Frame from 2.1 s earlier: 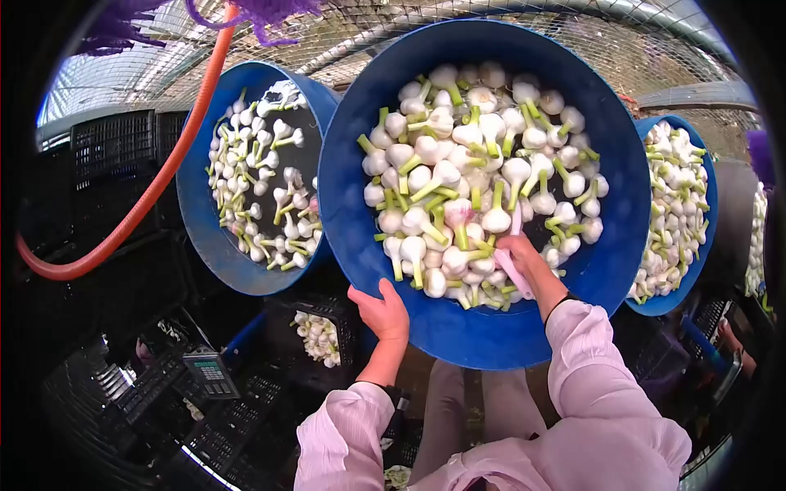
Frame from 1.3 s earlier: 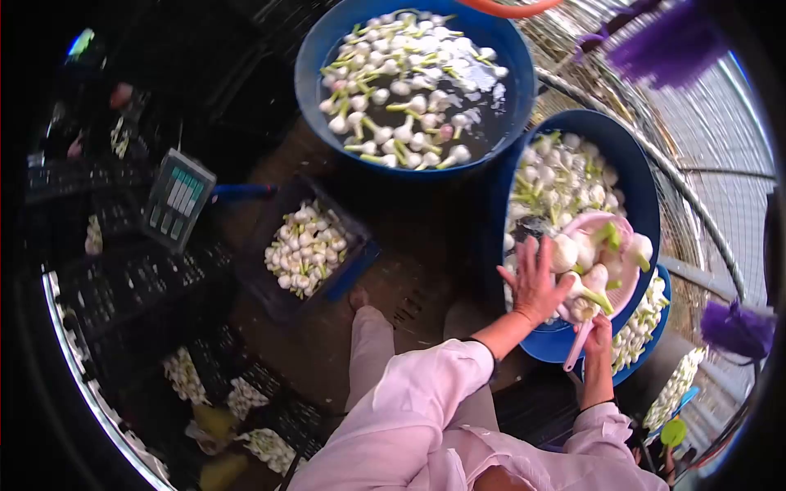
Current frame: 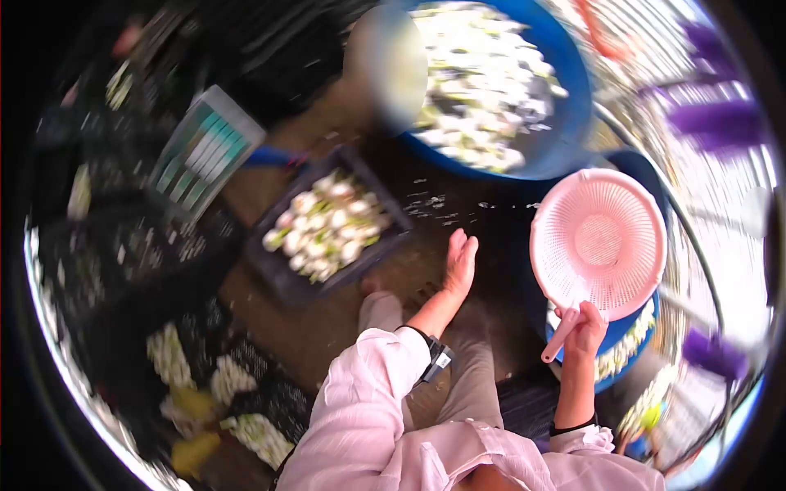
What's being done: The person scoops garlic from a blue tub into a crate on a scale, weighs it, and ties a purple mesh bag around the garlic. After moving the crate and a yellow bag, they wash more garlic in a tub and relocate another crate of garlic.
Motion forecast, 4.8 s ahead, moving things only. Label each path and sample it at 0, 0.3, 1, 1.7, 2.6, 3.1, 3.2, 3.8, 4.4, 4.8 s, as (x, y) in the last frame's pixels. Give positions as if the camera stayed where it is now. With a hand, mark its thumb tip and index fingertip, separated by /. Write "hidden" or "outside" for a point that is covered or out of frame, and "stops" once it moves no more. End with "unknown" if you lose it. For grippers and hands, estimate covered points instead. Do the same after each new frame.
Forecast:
pink plastic colander with handle: (598, 243) (639, 276) (577, 237) (618, 280) (335, 196) (625, 298) (615, 287) (587, 239) (629, 278) (457, 237)
scoopful of garlic bulbs: hidden hidden (535, 218) (610, 268) (316, 237) hidden hidden hidden hidden hidden
scoopful of garlic bulbs: hidden hidden hidden hidden hidden hidden hidden (552, 218) (621, 272) (462, 226)
left hand: (472, 237)/(461, 226) (591, 219)/(574, 205) (583, 216)/(570, 202) (593, 245)/(565, 218) (304, 270)/(319, 271) (590, 237)/(570, 208) (591, 238)/(576, 208) (589, 240)/(580, 209) (587, 245)/(560, 214) (351, 285)/(368, 263)
right hand: (585, 304)/(585, 289) (631, 299)/(652, 297) (571, 254)/(568, 251) (611, 322)/(610, 320) (373, 231)/(385, 203) (619, 323)/(639, 320) (609, 309)/(629, 302) (582, 260)/(578, 255) (622, 323)/(621, 323) (491, 294)/(485, 270)

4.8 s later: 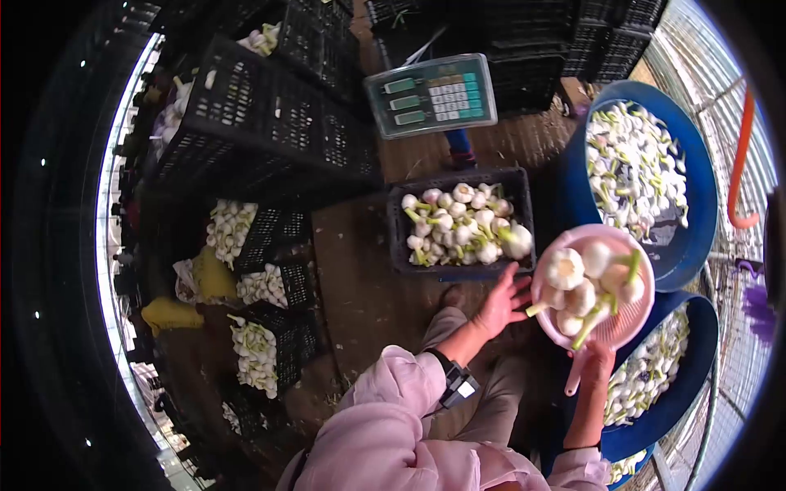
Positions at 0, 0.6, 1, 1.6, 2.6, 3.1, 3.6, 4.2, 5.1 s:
pink plastic colander with handle: (593, 287) (540, 212) (669, 363) (625, 377) (635, 406) (547, 256) (546, 211) (632, 413) (613, 357)
scoopful of garlic bulbs: (589, 285) (468, 219) hidden hidden hidden hidden hidden hidden hidden
scoopful of garlic bulbs: hidden hidden hidden (617, 360) (632, 402) (523, 261) (463, 222) hidden hidden
left hand: (509, 273)/(521, 267) (437, 243)/(446, 253) (586, 307)/(577, 300) (649, 348)/(643, 332) (648, 345)/(639, 324) (442, 244)/(462, 245) (420, 231)/(425, 240) (642, 364)/(635, 336) (642, 365)/(649, 342)
right hand: (594, 341)/(595, 323) (535, 236)/(560, 224) (643, 398)/(641, 394) (635, 395)/(643, 397) (623, 438)/(622, 438) (552, 299)/(556, 276) (530, 247)/(548, 226) (638, 431)/(642, 436) (623, 394)/(620, 386)

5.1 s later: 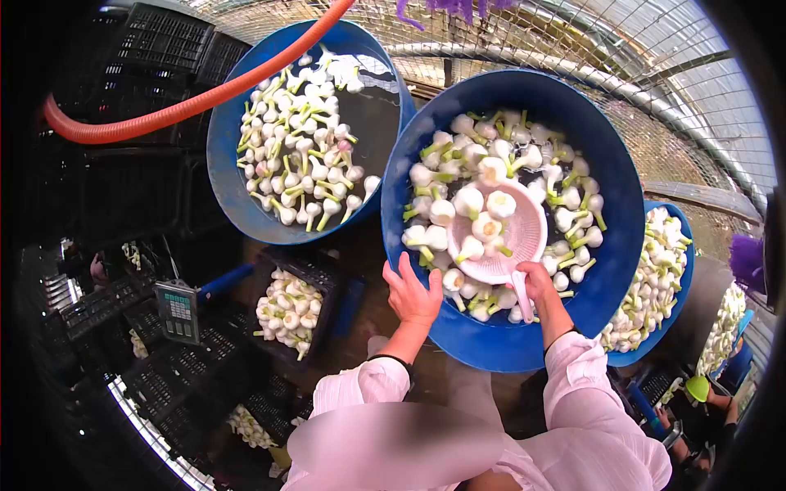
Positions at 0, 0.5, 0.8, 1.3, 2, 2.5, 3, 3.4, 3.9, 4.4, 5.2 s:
pink plastic colander with handle: (497, 230) (530, 264) (327, 296) (269, 291) (562, 257) (563, 261) (539, 260) stops
small scoopful of garlic bulbs: (483, 218) (515, 265) (294, 313) (249, 329) hidden hidden hidden hidden hidden hidden hidden
left hand: (434, 271)/(403, 253) (418, 292)/(382, 265) (335, 371)/(324, 359) (303, 405)/(301, 404) (373, 308)/(359, 286) (431, 276)/(381, 262) (334, 354)/(323, 336) (278, 362)/(262, 352) (275, 346)/(268, 343) (293, 333)/(280, 323) (291, 342)/(273, 344)
right hand: (519, 266)/(513, 259) (540, 338)/(538, 322) (322, 362)/(332, 323) (277, 327)/(253, 314) (567, 297)/(594, 284) (566, 296)/(593, 284) (549, 304)/(555, 308) (300, 322)/(290, 308) (291, 311)/(287, 305) (283, 313)/(280, 307) (278, 315)/(269, 308)

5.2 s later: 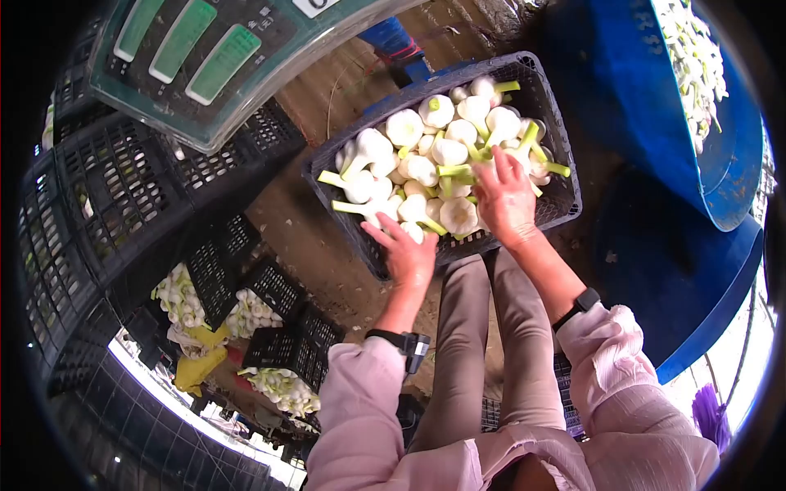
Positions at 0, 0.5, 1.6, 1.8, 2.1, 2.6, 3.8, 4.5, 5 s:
white tie strip: hidden hidden hidden hidden hidden hidden outside outside (122, 185)
left hand: (429, 235)/(378, 217) (432, 227)/(422, 186) (423, 217)/(405, 195) (415, 202)/(395, 182) (418, 209)/(397, 191) (428, 214)/(406, 201) (322, 284)/(282, 267) (198, 32)/(199, 39) (198, 232)/(201, 242)
right hand: (484, 187)/(482, 163) (497, 175)/(504, 159) (558, 186)/(563, 178) (559, 203)/(566, 196) (537, 187)/(551, 168) (544, 240)/(553, 209) (599, 295)/(605, 258) (395, 345)/(407, 321) (407, 364)/(407, 331)

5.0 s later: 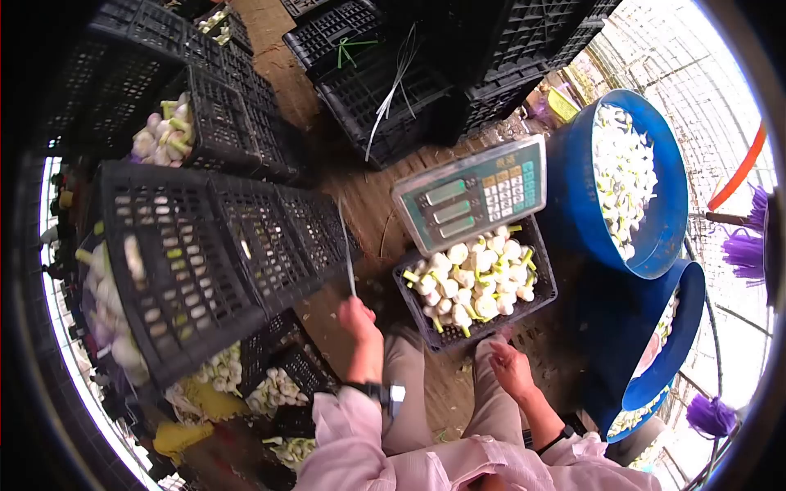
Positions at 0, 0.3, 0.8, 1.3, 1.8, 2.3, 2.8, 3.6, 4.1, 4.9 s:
single garlic bulb with stem: hidden hidden hidden hidden (646, 213) (572, 276) (550, 253) (537, 249) hidden hidden
white tie strip: (348, 252) (480, 419) (608, 363) (646, 277) (650, 268) (589, 298) (571, 252) (557, 250) (564, 265) (515, 222)
left hand: (354, 298)/(356, 305) (477, 419)/(475, 423) (503, 392)/(501, 385) (485, 393)/(481, 391) (528, 358)/(523, 356) (514, 254)/(514, 242) (520, 261)/(515, 250) (537, 280)/(537, 269) (527, 242)/(512, 235) (523, 284)/(524, 264)
right hand: (493, 360)/(492, 344) (504, 414)/(482, 404) (605, 368)/(603, 361) (647, 240)/(645, 242) (643, 224)/(642, 228) (576, 288)/(574, 287) (554, 262)/(550, 261) (546, 259)/(546, 256) (558, 272)/(559, 268) (516, 228)/(523, 216)

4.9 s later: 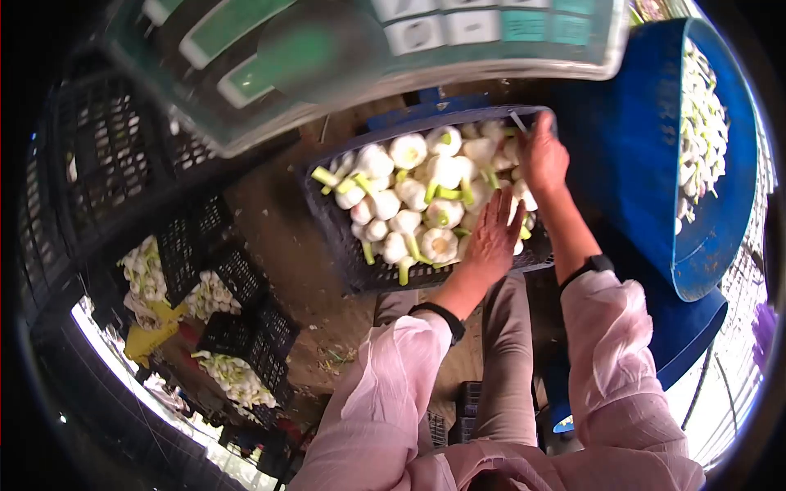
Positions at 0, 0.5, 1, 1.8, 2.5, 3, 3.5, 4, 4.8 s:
white tie strip: (519, 124) (549, 131) (528, 145) (431, 131) (382, 100) (354, 109) (315, 123) (456, 146) (613, 206)
purple mesh bag: (430, 125) (417, 129) (413, 131) (349, 138) (353, 136) (351, 141) (300, 153) (557, 131) (578, 155)
left hand: (506, 234)/(518, 202) (295, 222)/(285, 209) (303, 200)/(293, 187) (307, 207)/(305, 202) (304, 161)/(313, 167) (309, 164)/(314, 170) (285, 233)/(278, 229) (518, 96)/(504, 76) (576, 139)/(597, 116)
right hand: (519, 134)/(537, 119) (539, 136)/(551, 135) (522, 151)/(536, 134) (438, 133)/(438, 119) (336, 126)/(340, 125) (329, 143)/(340, 138) (308, 199)/(287, 181) (555, 126)/(549, 136) (612, 193)/(620, 183)

